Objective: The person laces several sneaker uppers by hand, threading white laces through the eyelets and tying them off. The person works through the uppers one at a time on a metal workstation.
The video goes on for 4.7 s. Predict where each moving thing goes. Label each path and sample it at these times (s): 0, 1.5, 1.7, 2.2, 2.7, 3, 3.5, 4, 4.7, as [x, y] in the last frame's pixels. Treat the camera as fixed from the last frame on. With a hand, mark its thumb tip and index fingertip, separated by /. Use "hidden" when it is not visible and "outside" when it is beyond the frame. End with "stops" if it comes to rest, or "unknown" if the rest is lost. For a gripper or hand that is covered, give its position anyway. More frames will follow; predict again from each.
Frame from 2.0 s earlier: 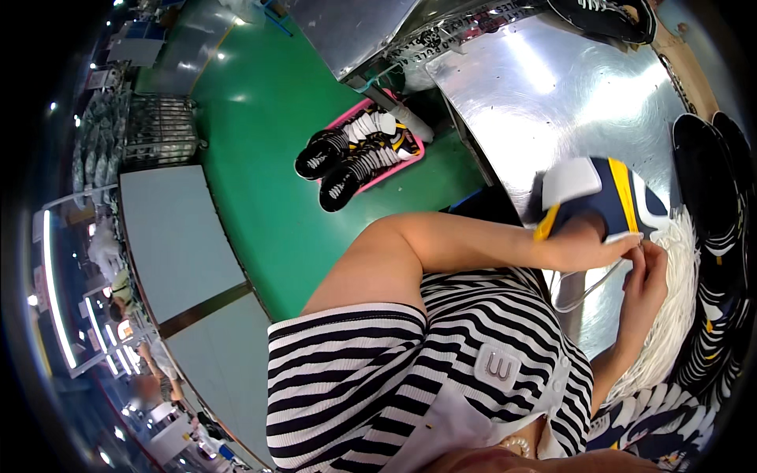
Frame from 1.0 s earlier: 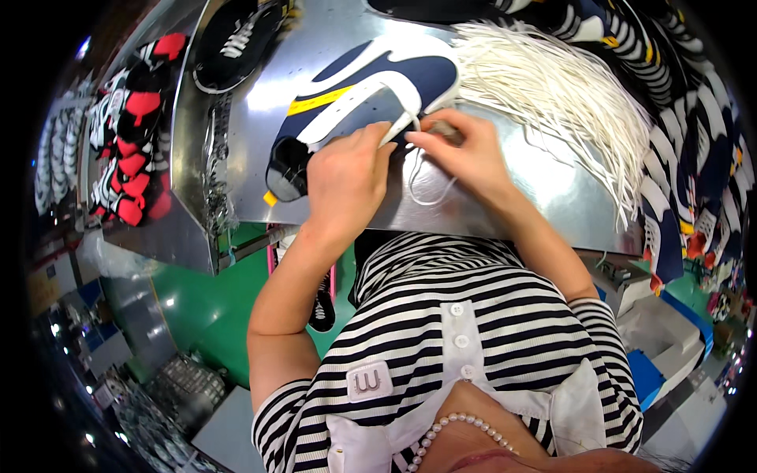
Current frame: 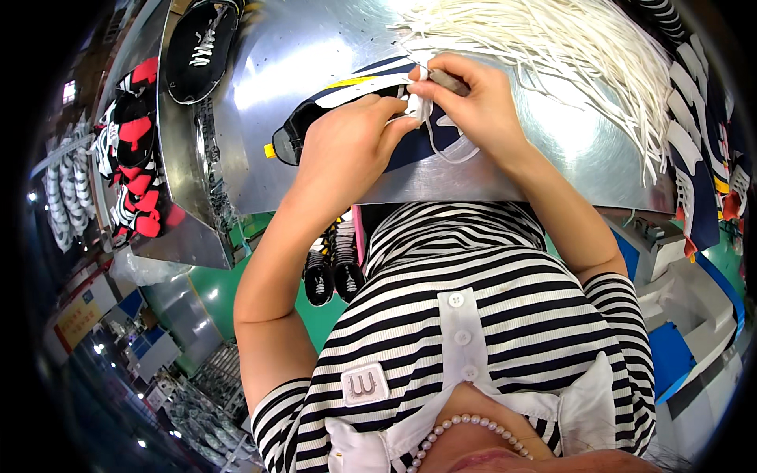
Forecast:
navy, white and yellow sneaker upper: [373, 109] [362, 97] [358, 103] [372, 106] [384, 109] [401, 101] [394, 98] [387, 115] [389, 117]
white shoelace: [431, 128] [456, 138] [435, 173] [437, 167] [282, 134] [413, 128] [429, 87] [418, 103] [427, 104]
small lacing awl: [447, 82] [493, 59] [473, 69] [481, 80] [512, 73] [510, 83] [476, 70] [446, 82] [457, 97]
left hand: [410, 124]/[402, 111] [391, 133]/[385, 111] [401, 116]/[399, 123] [393, 101]/[395, 104] [173, 195]/[172, 199] [364, 159]/[361, 147] [391, 99]/[374, 79] [386, 79]/[400, 96] [412, 95]/[404, 91]
right hand: [412, 89]/[415, 78] [461, 85]/[468, 54] [439, 96]/[456, 51] [441, 100]/[461, 72] [476, 76]/[495, 59] [480, 82]/[507, 63] [436, 79]/[437, 69] [419, 95]/[431, 69] [444, 102]/[447, 85]

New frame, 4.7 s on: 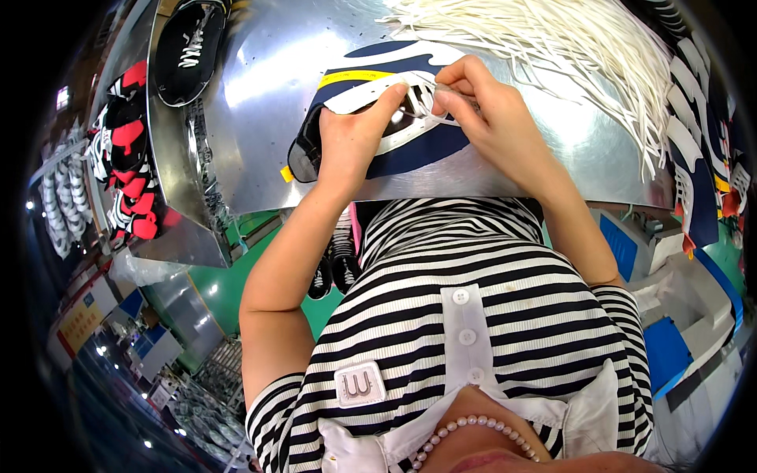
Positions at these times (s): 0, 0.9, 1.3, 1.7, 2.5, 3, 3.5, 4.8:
white shoelace: [419, 99] [408, 105] [405, 114] [383, 98] [414, 95] [414, 112] [413, 137] [412, 130]
small lacing awl: [450, 91] [440, 62] hidden hidden [427, 131] [435, 120] [428, 116] hidden
left hand: [403, 90]/[396, 86] [384, 101]/[392, 107] [399, 119]/[397, 105] [289, 185]/[276, 176] [402, 126]/[377, 118] [405, 141]/[391, 117] [410, 155]/[397, 146] [392, 123]/[375, 95]
right hand: [436, 97]/[440, 79] [440, 75]/[442, 66] [414, 82]/[413, 68] [428, 41]/[431, 31] [432, 137]/[436, 131] [428, 129]/[437, 112] [416, 131]/[407, 120] [410, 116]/[418, 99]

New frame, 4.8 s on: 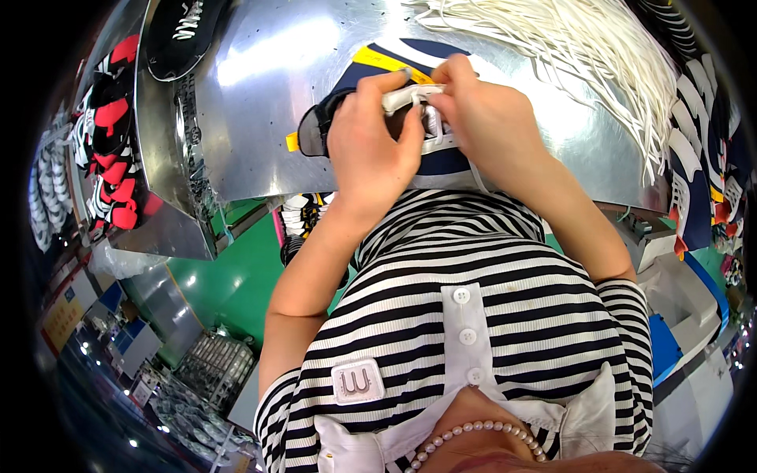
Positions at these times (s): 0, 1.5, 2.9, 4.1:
navy, white and yellow sneaker upper: [402, 112] [422, 45] [405, 85] [419, 110]
white shoelace: [433, 118] [469, 62] [442, 73] [488, 104]
small lacing awl: hidden [502, 112] [461, 108] hidden
left hand: [411, 109]/[397, 78] [440, 96]/[445, 69] [445, 115]/[423, 100] [430, 147]/[425, 139]
right hand: [432, 104]/[443, 87] [466, 136]/[466, 134] [460, 109]/[469, 105] outside

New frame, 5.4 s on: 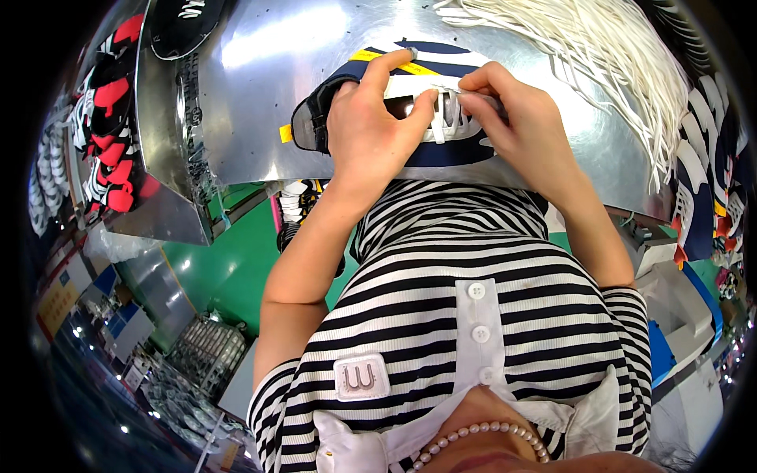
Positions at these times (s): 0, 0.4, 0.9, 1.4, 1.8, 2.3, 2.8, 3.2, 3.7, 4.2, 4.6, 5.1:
navy, white and yellow sneaker upper: [402, 104] [407, 106] [423, 102] [420, 99] [424, 83] [421, 87] [420, 84] [421, 81] [420, 87] [415, 98] [247, 57] outside
white shoelace: [445, 116] [444, 117] [441, 101] [443, 100] [452, 87] [453, 88] [445, 79] [452, 75] [458, 89] [451, 98] [314, 28] [209, 8]
small lacing awl: [475, 95] [499, 84] [529, 72] [488, 116] [520, 136] [510, 118] [482, 99] [464, 120] [507, 99] [548, 89] [574, 84] [601, 80]
left hand: [426, 97]/[403, 61] [425, 105]/[415, 64] [429, 111]/[421, 67] [421, 71]/[419, 51] [416, 109]/[390, 59] [421, 123]/[413, 99] [437, 114]/[416, 98] [436, 115]/[418, 94] [441, 132]/[440, 105] [365, 167]/[331, 145] [247, 71]/[231, 42] outside
right hand: [463, 100]/[472, 88] [463, 101]/[474, 82] [484, 70]/[483, 49] [451, 126]/[444, 118] [474, 136]/[473, 124] [477, 112]/[470, 115] [450, 99]/[451, 92] [463, 126]/[472, 123] [497, 89]/[496, 86] [484, 64]/[486, 48] [497, 41]/[492, 31] [577, 60]/[581, 56]

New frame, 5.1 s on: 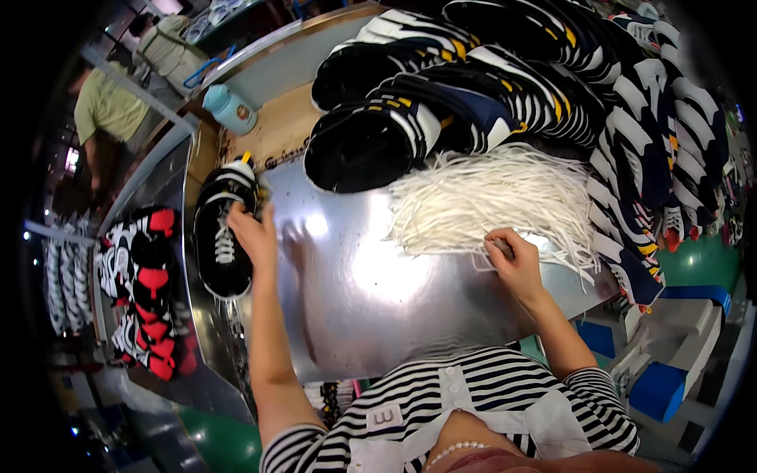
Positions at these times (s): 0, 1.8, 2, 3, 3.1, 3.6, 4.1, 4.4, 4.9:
navy, white and yellow sneaker upper: [227, 231] [221, 254] stops
small lacing awl: [502, 247] [594, 361] [491, 313] [434, 298] [433, 299] [426, 313] [445, 287] [455, 272] [437, 261]
navy, white and yellow sneaker upper: hidden [306, 267] [364, 313] [376, 298] [378, 302] [379, 311] [367, 324] [381, 309] [365, 303]
white shoelace: hidden [503, 401] [472, 374] [434, 343] stops
left hand: [273, 206]/[244, 197] [300, 259]/[291, 236] [282, 346]/[295, 317] [387, 293]/[405, 291] [392, 298]/[406, 294] [400, 308]/[399, 303] [399, 317]/[397, 301] [394, 307]/[404, 308] [378, 302]/[377, 295]
right hand: [480, 245]/[483, 238] [531, 395]/[525, 390] [473, 331]/[469, 328] [417, 305]/[415, 306] [415, 306]/[415, 308] [424, 314]/[429, 307] [399, 301]/[408, 296] [429, 295]/[434, 264] [407, 286]/[419, 262]

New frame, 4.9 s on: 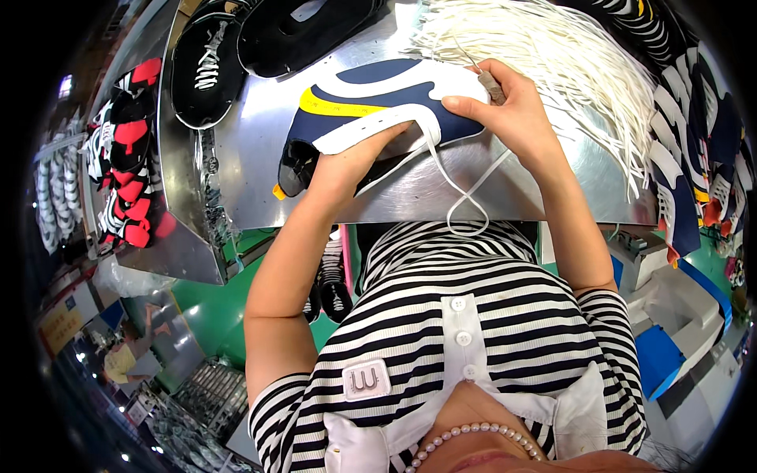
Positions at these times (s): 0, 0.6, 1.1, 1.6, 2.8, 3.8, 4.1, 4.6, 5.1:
small lacing awl: [488, 83] [468, 125] [526, 235] [476, 109] hidden [484, 93] [485, 99] [519, 103] [510, 119]
navy, white and yellow sneaker upper: [381, 116] [380, 97] [297, 51] [388, 145] [384, 142] [370, 129] [375, 133] [404, 134] [403, 125]
white shoelace: [461, 195] [452, 171] [421, 108] [439, 131] [437, 100] [437, 174] [438, 177] [289, 162] [446, 140]
left hand: [398, 118]/[398, 112] [412, 134]/[404, 121] [304, 53]/[289, 43] [409, 155]/[402, 132] [416, 149]/[425, 133] [387, 116]/[388, 116] [403, 121]/[403, 115] [164, 223]/[163, 222] [420, 115]/[417, 104]
right hand: [444, 98]/[461, 82] [437, 127]/[437, 127] [509, 240]/[512, 232] [447, 117]/[444, 110] [423, 147]/[434, 131] [452, 97]/[464, 86] [456, 98]/[464, 94] [491, 98]/[496, 86] [477, 119]/[473, 102]

